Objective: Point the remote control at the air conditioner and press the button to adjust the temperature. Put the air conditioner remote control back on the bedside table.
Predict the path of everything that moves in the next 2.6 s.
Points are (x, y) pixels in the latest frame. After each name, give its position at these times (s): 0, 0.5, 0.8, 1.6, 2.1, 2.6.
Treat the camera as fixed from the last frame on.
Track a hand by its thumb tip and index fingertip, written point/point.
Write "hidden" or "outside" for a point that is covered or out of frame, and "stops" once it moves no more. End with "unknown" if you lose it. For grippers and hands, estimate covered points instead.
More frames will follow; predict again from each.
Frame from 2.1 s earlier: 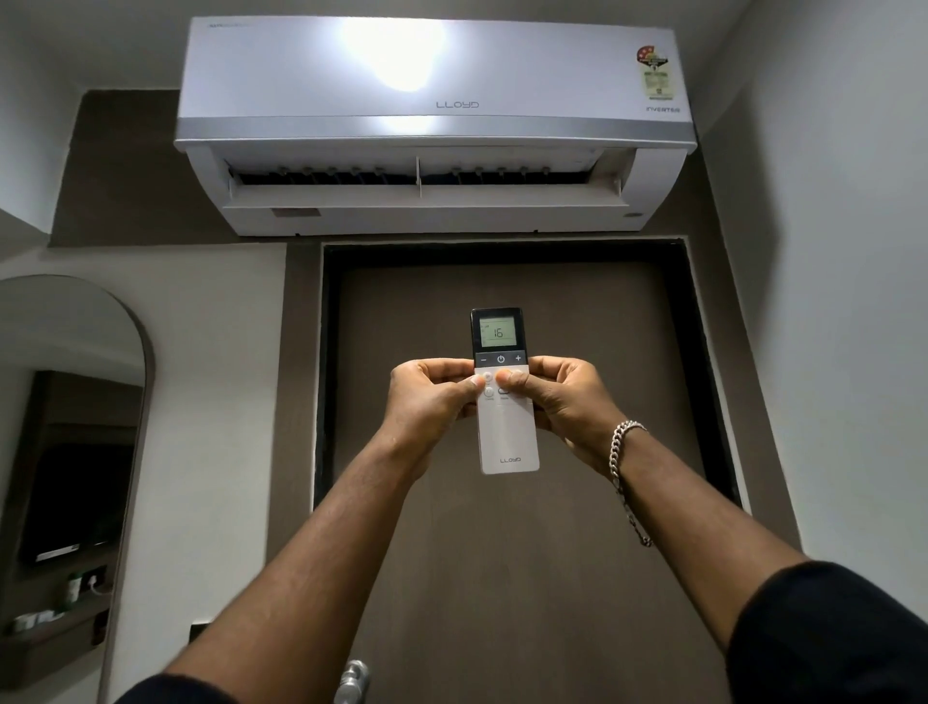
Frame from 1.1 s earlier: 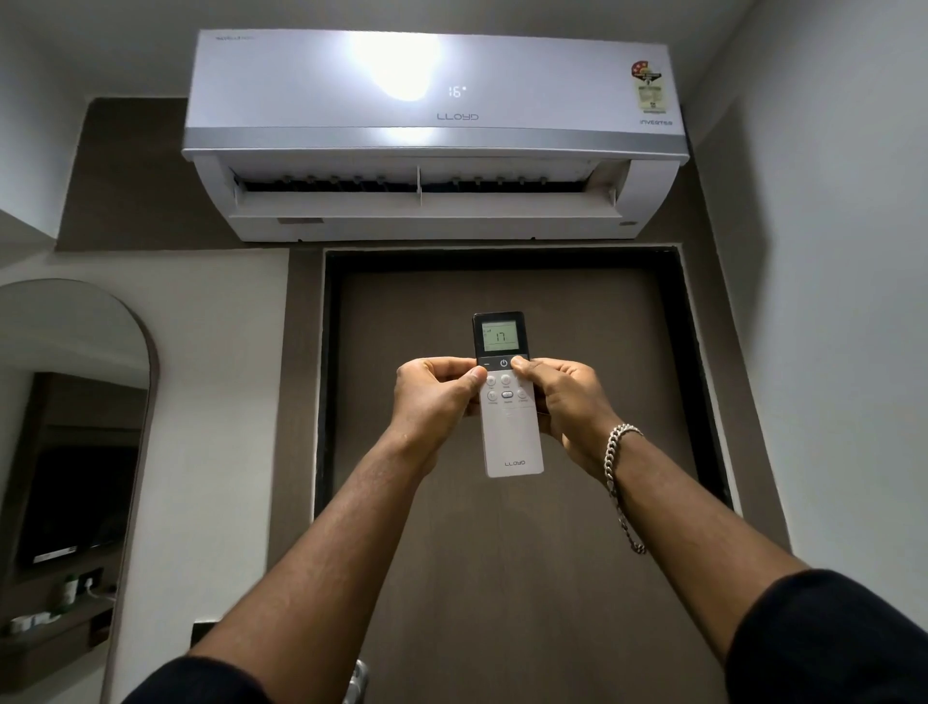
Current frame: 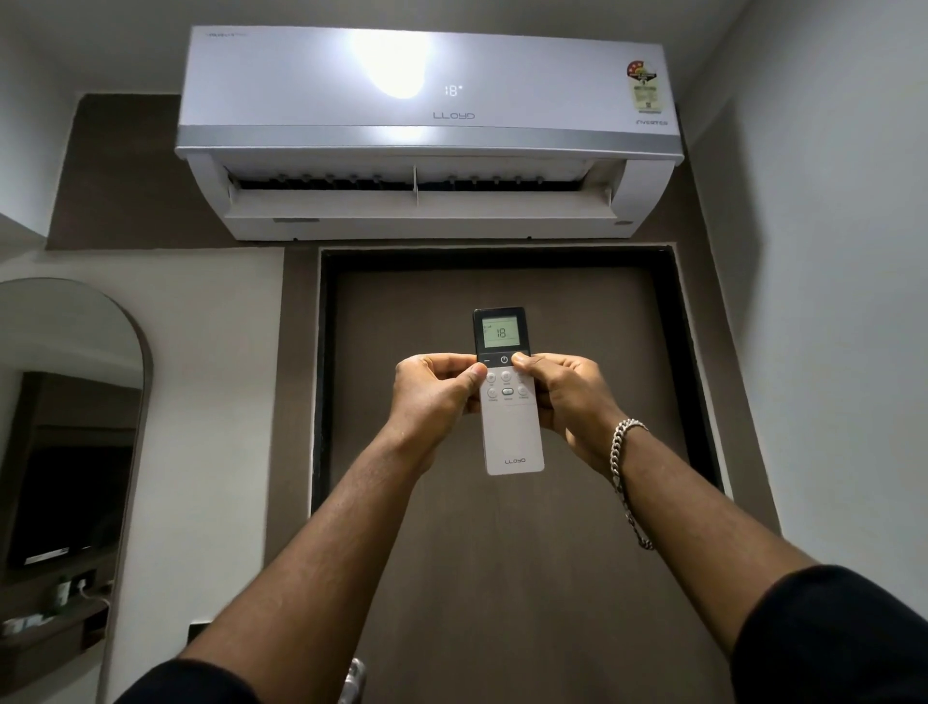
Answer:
white and black air conditioner remote: (509, 392) (512, 405) (518, 427) outside hidden hidden
left hand: (481, 364)/(481, 367) (486, 382)/(486, 383) (493, 406)/(494, 406) outside unknown
right hand: (517, 355)/(508, 373) (520, 374)/(511, 387) (523, 400)/(515, 415) outside unknown

